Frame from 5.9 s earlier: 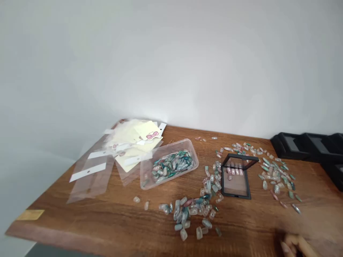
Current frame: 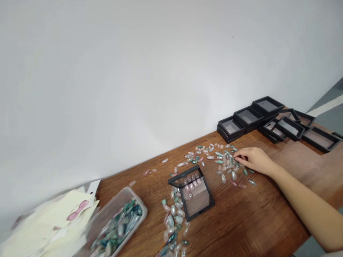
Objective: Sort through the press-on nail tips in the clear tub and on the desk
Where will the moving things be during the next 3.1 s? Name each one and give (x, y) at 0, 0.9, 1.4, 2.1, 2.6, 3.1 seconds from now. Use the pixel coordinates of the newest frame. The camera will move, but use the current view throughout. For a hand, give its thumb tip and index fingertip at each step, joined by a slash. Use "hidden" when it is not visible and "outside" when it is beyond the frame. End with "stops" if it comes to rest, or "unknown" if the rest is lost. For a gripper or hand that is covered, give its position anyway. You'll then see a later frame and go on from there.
right hand: (237, 158)/(234, 158) (235, 159)/(233, 158) (235, 160)/(235, 158) (231, 171)/(228, 169) (214, 205)/(215, 201) (216, 205)/(218, 202)

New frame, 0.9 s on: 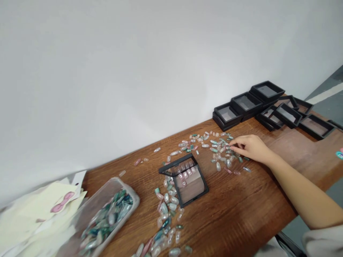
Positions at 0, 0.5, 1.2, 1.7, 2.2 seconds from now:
right hand: (231, 147)/(229, 147) (231, 148)/(230, 147) (226, 159)/(224, 157) (208, 192)/(209, 188) (210, 193)/(212, 189)

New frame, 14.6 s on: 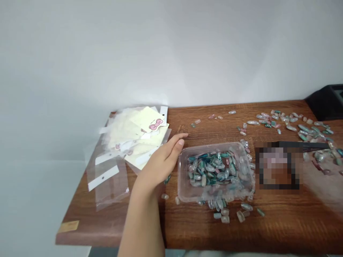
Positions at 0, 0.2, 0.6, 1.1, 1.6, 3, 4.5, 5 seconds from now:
clear plastic tub of nail tips: (214, 172) (215, 172) (216, 173) (218, 173) (220, 171) stops
left hand: (184, 141)/(187, 136) (189, 142)/(194, 140) (193, 148)/(199, 147) (195, 148)/(199, 147) (196, 147)/(200, 147) (195, 147)/(199, 148) (195, 147)/(197, 148) (194, 148)/(196, 148)

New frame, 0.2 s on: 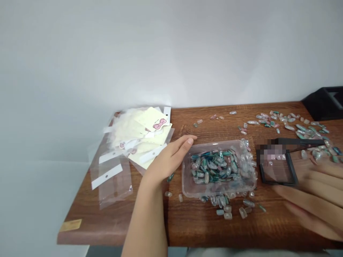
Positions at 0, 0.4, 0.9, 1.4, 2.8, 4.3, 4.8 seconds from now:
left hand: (192, 139)/(196, 138) (197, 145)/(201, 145) (198, 145)/(202, 145) (199, 144)/(202, 145) (198, 145)/(201, 146) (198, 144)/(199, 146) (197, 145)/(198, 146)

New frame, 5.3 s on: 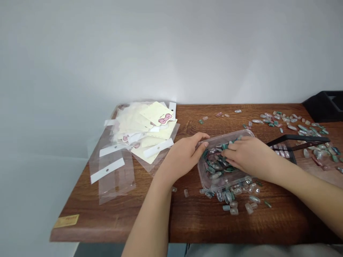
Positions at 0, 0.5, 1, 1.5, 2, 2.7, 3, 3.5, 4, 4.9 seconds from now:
right hand: (227, 159)/(226, 159) (225, 157)/(224, 158) (222, 158)/(224, 158) (222, 157)/(222, 158) (224, 152)/(227, 154) (221, 156)/(221, 154) (222, 154)/(224, 155) (223, 156)/(223, 157) (219, 165)/(218, 164) (220, 164)/(223, 166)

